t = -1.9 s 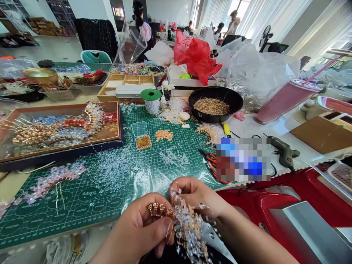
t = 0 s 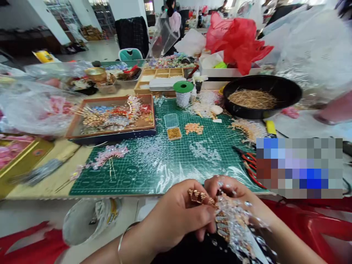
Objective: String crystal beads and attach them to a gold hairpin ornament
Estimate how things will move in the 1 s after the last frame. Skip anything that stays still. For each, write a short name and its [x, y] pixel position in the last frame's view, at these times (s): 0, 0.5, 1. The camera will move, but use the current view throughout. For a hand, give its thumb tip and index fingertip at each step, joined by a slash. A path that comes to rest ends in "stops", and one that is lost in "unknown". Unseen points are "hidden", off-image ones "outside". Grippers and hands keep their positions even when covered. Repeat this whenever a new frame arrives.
gold hairpin ornament with crystal beads: [229, 219] [227, 225] [227, 229]
left hand: [219, 212]/[206, 206] [217, 223]/[209, 218] [214, 225]/[207, 223]
right hand: [215, 199]/[213, 199] [214, 202]/[216, 208] [211, 192]/[213, 199]

